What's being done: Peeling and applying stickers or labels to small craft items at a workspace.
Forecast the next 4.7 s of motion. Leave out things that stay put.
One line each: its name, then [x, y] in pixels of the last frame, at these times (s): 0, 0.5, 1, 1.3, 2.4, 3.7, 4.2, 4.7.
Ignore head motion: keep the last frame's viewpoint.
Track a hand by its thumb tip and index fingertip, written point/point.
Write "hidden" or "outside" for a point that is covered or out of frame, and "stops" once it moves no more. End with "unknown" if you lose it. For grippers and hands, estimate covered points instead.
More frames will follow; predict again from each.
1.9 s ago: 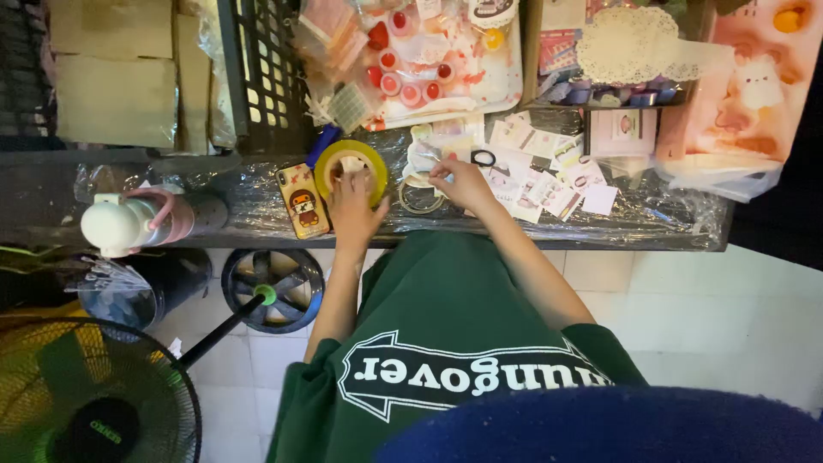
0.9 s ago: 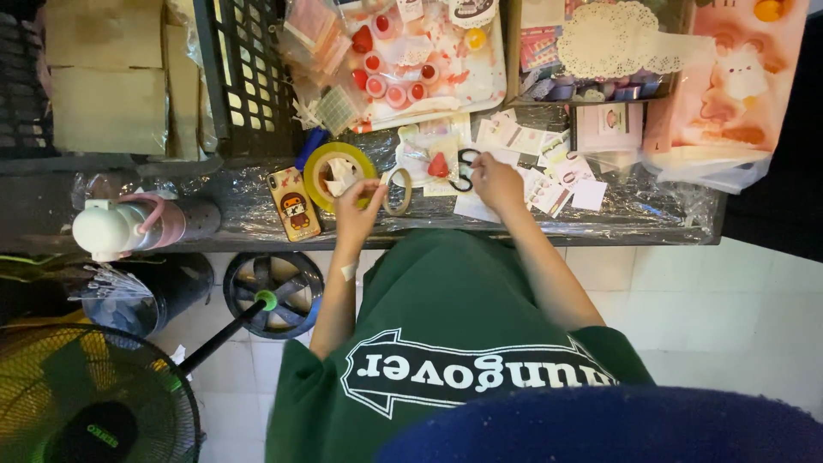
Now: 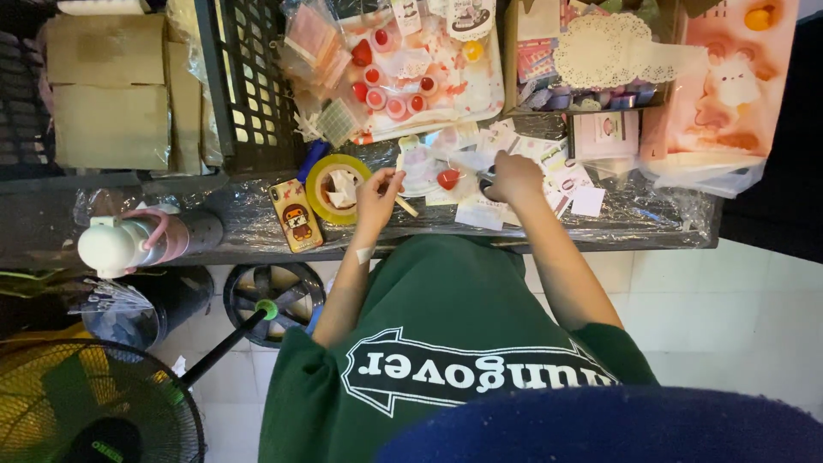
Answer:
black-handled scissors: [486, 175] [535, 171] [463, 186] [453, 195] [449, 197] [437, 180] [440, 173] [437, 172]
left hand: [402, 175]/[400, 175] [404, 174]/[401, 174] [408, 173]/[410, 175] [415, 177]/[415, 175] [415, 178]/[415, 178] [398, 184]/[397, 175] [415, 200]/[403, 167] [417, 201]/[392, 154]
right hand: [490, 189]/[503, 168] [539, 185]/[552, 157] [467, 211]/[459, 182] [454, 212]/[448, 190] [446, 213]/[444, 195] [429, 199]/[435, 176] [434, 191]/[438, 170] [441, 192]/[440, 168]

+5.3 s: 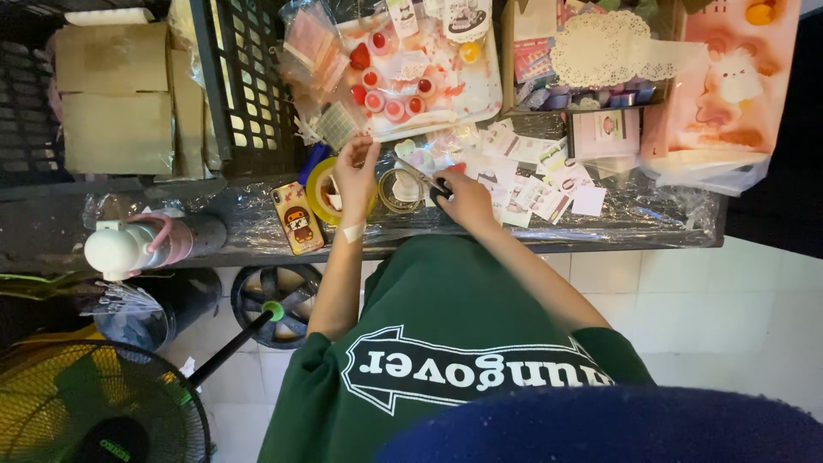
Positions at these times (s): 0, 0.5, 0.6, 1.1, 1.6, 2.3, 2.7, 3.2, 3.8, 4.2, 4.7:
black-handled scissors: [431, 184] [414, 192] [427, 201] stops
left hand: [376, 146]/[373, 142] [408, 181]/[410, 179] [410, 183]/[409, 180] [422, 181]/[422, 178] [420, 180]/[415, 168] [421, 176]/[412, 155] [426, 175]/[422, 170] [427, 177]/[426, 171] [419, 172]/[422, 166] stops
right hand: [437, 196]/[435, 175] [430, 208]/[427, 179] [438, 191]/[434, 171] [451, 174]/[447, 157] [442, 179]/[438, 173] [444, 174]/[458, 152] [446, 171]/[449, 166] [442, 174]/[440, 163] [438, 176]/[436, 162] [436, 176]/[434, 165] [432, 180]/[433, 165]

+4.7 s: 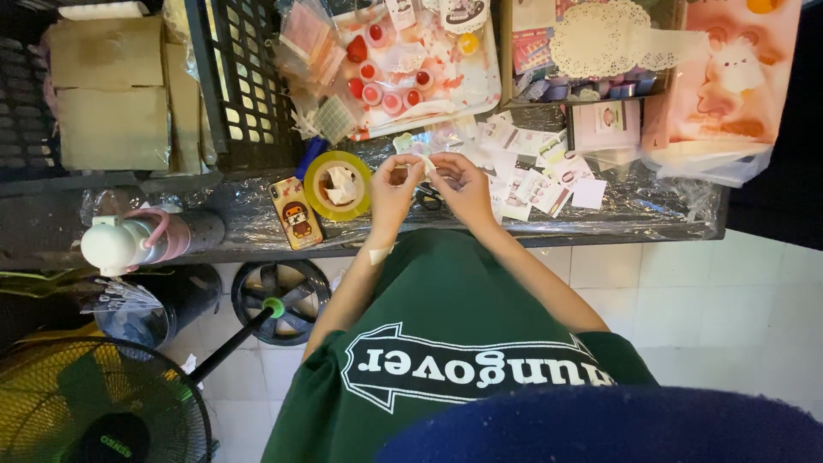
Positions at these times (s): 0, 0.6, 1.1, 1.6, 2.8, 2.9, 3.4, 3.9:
round pale sticker: [426, 163] [431, 174] [442, 172] [432, 176] stops
left hand: [420, 166]/[418, 162] [418, 174]/[417, 161] [377, 172]/[374, 154] [425, 182]/[426, 174] stops
right hand: [431, 175]/[432, 160] [433, 172]/[437, 159] [444, 165]/[446, 164] [435, 175]/[435, 165] stops

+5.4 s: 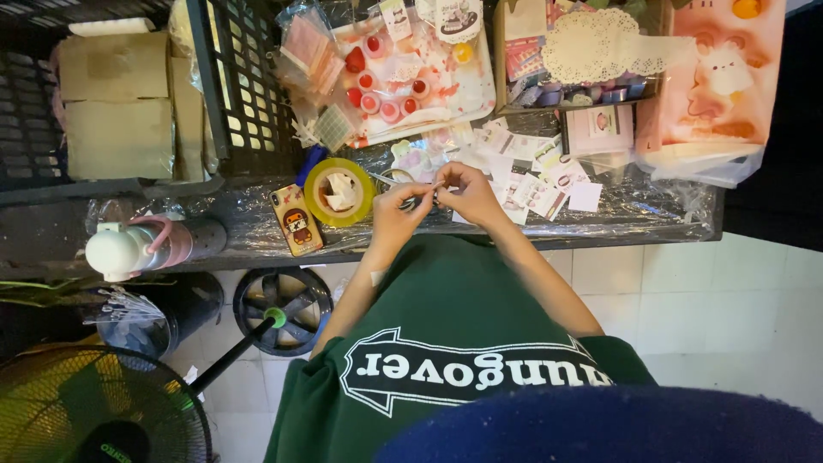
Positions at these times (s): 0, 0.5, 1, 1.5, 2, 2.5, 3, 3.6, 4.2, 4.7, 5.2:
clear packet with red strawberry item: hidden hidden hidden hidden hidden hidden [448, 162] [450, 164] [451, 166] [434, 166] [418, 174]
round pale sticker: [435, 189] [431, 186] [436, 186] [426, 174] [429, 174] [336, 165] [310, 176] [380, 166] [490, 161] [476, 166] [431, 160]
left hand: [429, 195]/[429, 185] [426, 190]/[427, 183] [429, 192]/[430, 186] [420, 189]/[420, 180] [423, 187]/[423, 177] [326, 172]/[330, 168] [302, 183]/[301, 180] [378, 174]/[378, 177] [450, 142]/[442, 138] [415, 156]/[410, 147] [412, 160]/[408, 152]
right hand: [438, 194]/[438, 186] [437, 188]/[436, 181] [442, 186]/[441, 185] [431, 182]/[432, 178] [436, 177]/[436, 176] [403, 154]/[408, 143] [316, 119]/[300, 99] [391, 179]/[385, 165] [495, 162]/[493, 163] [484, 166]/[479, 165] [437, 164]/[441, 162]

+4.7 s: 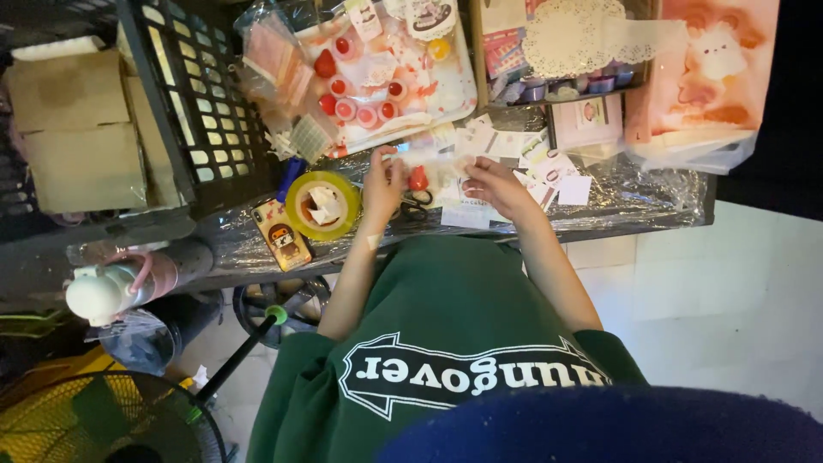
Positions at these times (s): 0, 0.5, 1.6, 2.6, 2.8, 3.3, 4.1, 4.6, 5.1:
clear packet with red strawberry item: [420, 171] [405, 178] [411, 182] stops
round pale sticker: [464, 166] [418, 162] [422, 166] [420, 167] [421, 166] [418, 164] [418, 163] [419, 161] [410, 156]
left hand: [400, 162]/[394, 153] [398, 165]/[394, 156] [399, 166]/[404, 166] [400, 168]/[396, 157] [401, 170]/[397, 155] [397, 168]/[396, 155] [395, 166]/[398, 157] [407, 172]/[399, 158] [399, 165]/[391, 153]
right hand: [472, 166]/[468, 164] [425, 166]/[429, 163] [431, 159]/[433, 159] [430, 167]/[432, 164] [430, 165]/[433, 163] [427, 165]/[434, 164] [424, 164]/[436, 164] [423, 164]/[435, 163] [441, 144]/[439, 143]

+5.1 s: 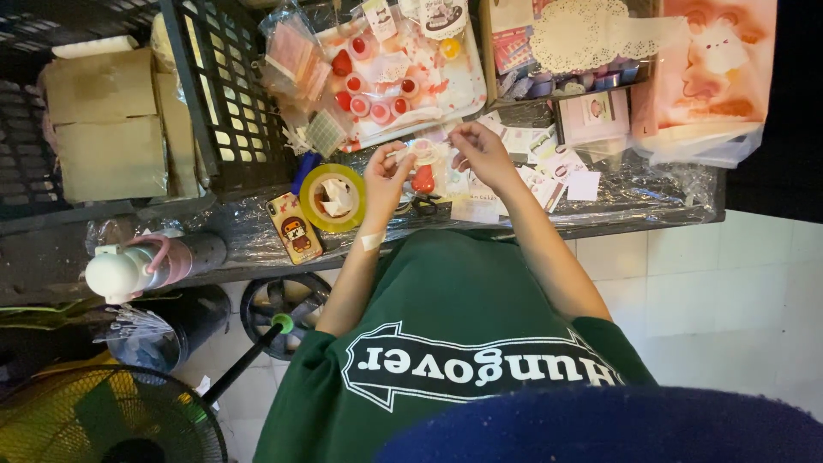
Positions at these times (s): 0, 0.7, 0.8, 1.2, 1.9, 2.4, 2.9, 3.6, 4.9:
clear packet with red strawberry item: [426, 171] [427, 170] [428, 170] [430, 170] [432, 154] [436, 154] [437, 157] [438, 144] [403, 25]
round pale sticker: [423, 150] [427, 148] [426, 148] [430, 147] [433, 137] [439, 131] [434, 136] [443, 125] [399, 2]
left hand: [412, 158]/[404, 147] [414, 158]/[408, 147] [415, 158]/[409, 148] [422, 159]/[416, 146] [430, 173]/[428, 156] [424, 172]/[427, 150] [430, 180]/[430, 161] [431, 161]/[430, 144] [388, 7]/outside
right hand: [454, 138]/[452, 138] [438, 157]/[440, 151] [438, 157]/[441, 152] [435, 153]/[438, 151] [446, 161]/[441, 151] [447, 156]/[446, 148] [449, 157]/[448, 153] [451, 130]/[453, 123] [433, 35]/[432, 25]

